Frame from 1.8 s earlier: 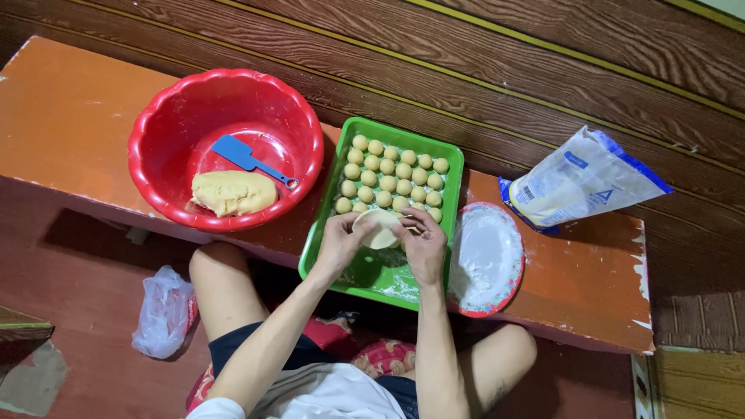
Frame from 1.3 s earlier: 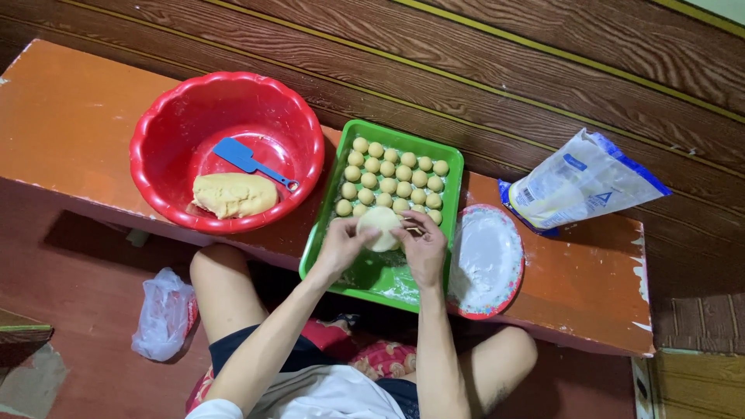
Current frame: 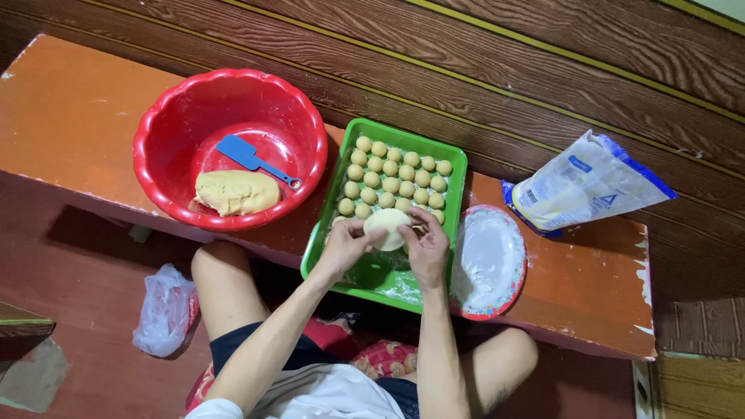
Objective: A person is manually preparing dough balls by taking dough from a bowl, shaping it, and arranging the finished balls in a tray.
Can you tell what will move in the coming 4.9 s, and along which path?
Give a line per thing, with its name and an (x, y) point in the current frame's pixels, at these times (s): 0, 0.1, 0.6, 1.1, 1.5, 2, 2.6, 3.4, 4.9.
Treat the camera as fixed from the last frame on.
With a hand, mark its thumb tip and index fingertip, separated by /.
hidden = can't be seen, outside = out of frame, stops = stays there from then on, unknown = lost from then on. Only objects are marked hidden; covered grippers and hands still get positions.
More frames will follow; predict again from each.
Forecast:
small flattened piece of dough: (388, 229) (381, 228) (387, 231) (378, 243) (377, 235) (380, 236) (387, 240) (383, 246) (396, 239)
left hand: (386, 234)/(381, 228) (380, 228)/(378, 225) (377, 226)/(378, 227) (381, 228)/(382, 226) (376, 225)/(378, 221) (373, 224)/(376, 224) (377, 221)/(377, 219) (390, 235)/(385, 235) (398, 245)/(394, 233)
right hand: (397, 227)/(408, 206) (381, 238)/(397, 210) (398, 226)/(409, 211) (383, 234)/(393, 216) (382, 234)/(393, 213) (390, 229)/(400, 212) (388, 235)/(400, 212) (385, 231)/(395, 213) (407, 232)/(419, 209)

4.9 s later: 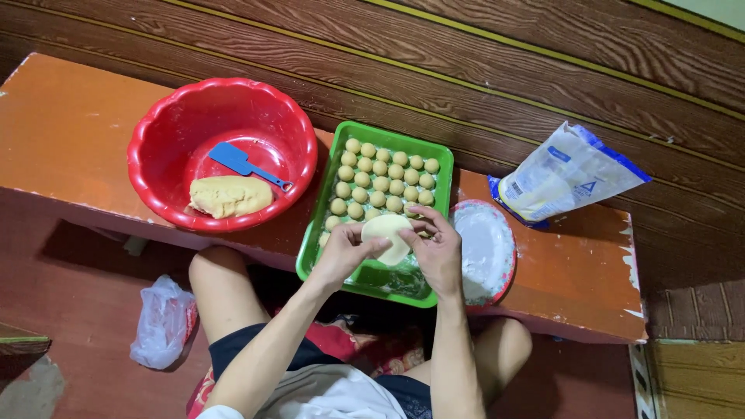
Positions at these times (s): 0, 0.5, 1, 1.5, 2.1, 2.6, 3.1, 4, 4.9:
small flattened piece of dough: (388, 239) (378, 246) (374, 250) (372, 252) (372, 253) (378, 252) (377, 251) (376, 256) (383, 238)
left hand: (390, 244)/(386, 233) (378, 245)/(382, 238) (378, 249)/(385, 243) (376, 248)/(381, 244) (376, 249)/(381, 245) (371, 247)/(378, 243) (376, 251)/(377, 243) (352, 226)/(358, 236) (382, 242)/(382, 226)
right hand: (398, 231)/(408, 208) (382, 239)/(384, 231) (381, 238)/(377, 235) (386, 238)/(383, 235) (382, 239)/(379, 236) (411, 234)/(402, 241) (387, 247)/(386, 242) (396, 247)/(391, 237) (388, 239)/(400, 216)

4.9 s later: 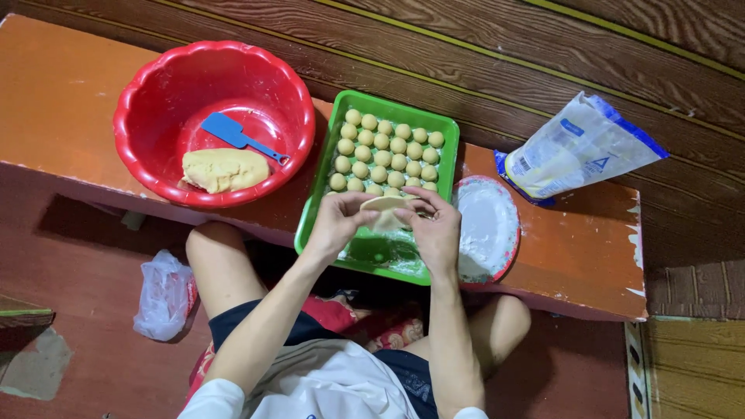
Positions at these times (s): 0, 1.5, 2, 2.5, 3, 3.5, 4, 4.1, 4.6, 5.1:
left hand: (386, 216)/(385, 199) (382, 206)/(382, 207) (392, 227)/(388, 223) (388, 215)/(383, 220) (391, 215)/(383, 221) (390, 232)/(387, 230) (385, 213)/(381, 221) (387, 214)/(385, 220) (384, 215)/(388, 221) (390, 220)/(388, 213)
right hand: (392, 213)/(404, 188) (396, 208)/(401, 194) (396, 204)/(400, 183) (392, 217)/(395, 191) (396, 208)/(396, 192) (395, 211)/(398, 187) (393, 215)/(398, 190) (397, 210)/(402, 186) (404, 204)/(409, 182) (394, 210)/(401, 183)

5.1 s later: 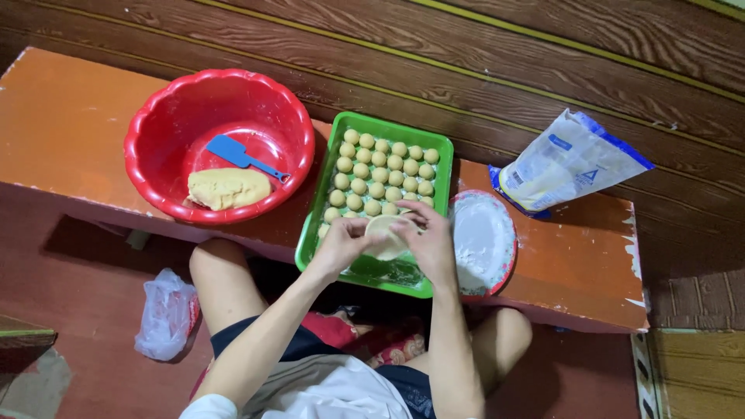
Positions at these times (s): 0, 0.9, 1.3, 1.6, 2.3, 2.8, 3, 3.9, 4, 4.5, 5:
small flattened piece of dough: (388, 236) (380, 234) (387, 232) (387, 231) (393, 243) (390, 243) (389, 238) (375, 235) (378, 237) (382, 237) (358, 229)
left hand: (387, 238)/(385, 231) (392, 241)/(385, 233) (395, 246)/(388, 240) (376, 224)/(378, 226) (390, 240)/(385, 235) (388, 228)/(384, 231) (390, 224)/(386, 230) (367, 221)/(367, 215) (372, 222)/(374, 220) (315, 194)/(361, 201) (306, 193)/(373, 188)
right hand: (390, 228)/(397, 201) (386, 228)/(392, 202) (391, 224)/(398, 203) (394, 230)/(403, 200) (389, 233)/(394, 204) (392, 228)/(394, 209) (393, 230)/(396, 210) (388, 234)/(389, 225) (389, 235)/(389, 227) (392, 219)/(383, 210) (362, 267)/(361, 238)

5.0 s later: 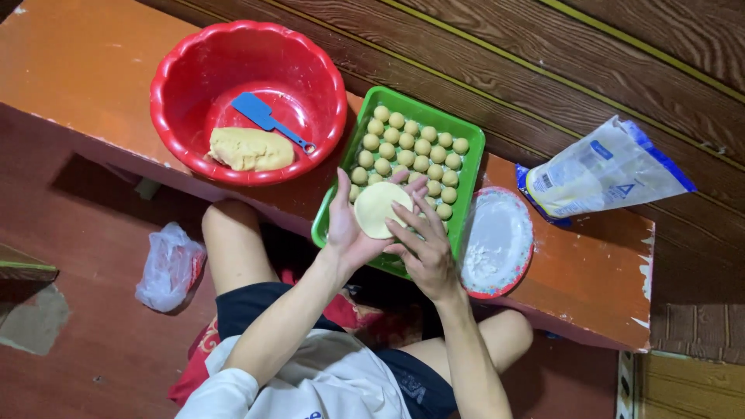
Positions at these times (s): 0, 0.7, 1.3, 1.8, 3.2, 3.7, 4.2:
small flattened piece of dough: (382, 209) (380, 219) (377, 216) (381, 217) (390, 226) (387, 241) (381, 240)
left hand: (333, 164)/(402, 168) (330, 171)/(399, 168) (329, 173)/(392, 163) (323, 176)/(389, 156) (349, 179)/(412, 176) (359, 188)/(423, 200) (356, 184)/(419, 199)
right hand: (382, 248)/(385, 219) (363, 250)/(369, 231) (364, 243)/(370, 224) (392, 238)/(417, 208) (416, 236)/(428, 195) (401, 231)/(397, 208) (376, 265)/(380, 219)

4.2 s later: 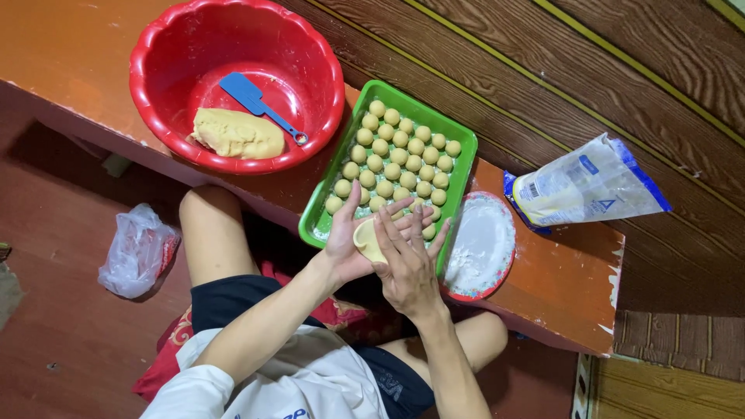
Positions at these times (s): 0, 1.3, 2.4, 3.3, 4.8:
left hand: (351, 179)/(412, 199) (327, 181)/(390, 165) (356, 170)/(396, 168) (340, 174)/(394, 161) (343, 173)/(414, 193)
right hand: (367, 265)/(373, 218) (347, 242)/(382, 245) (373, 249)/(379, 227) (390, 224)/(405, 229) (389, 230)/(403, 198)

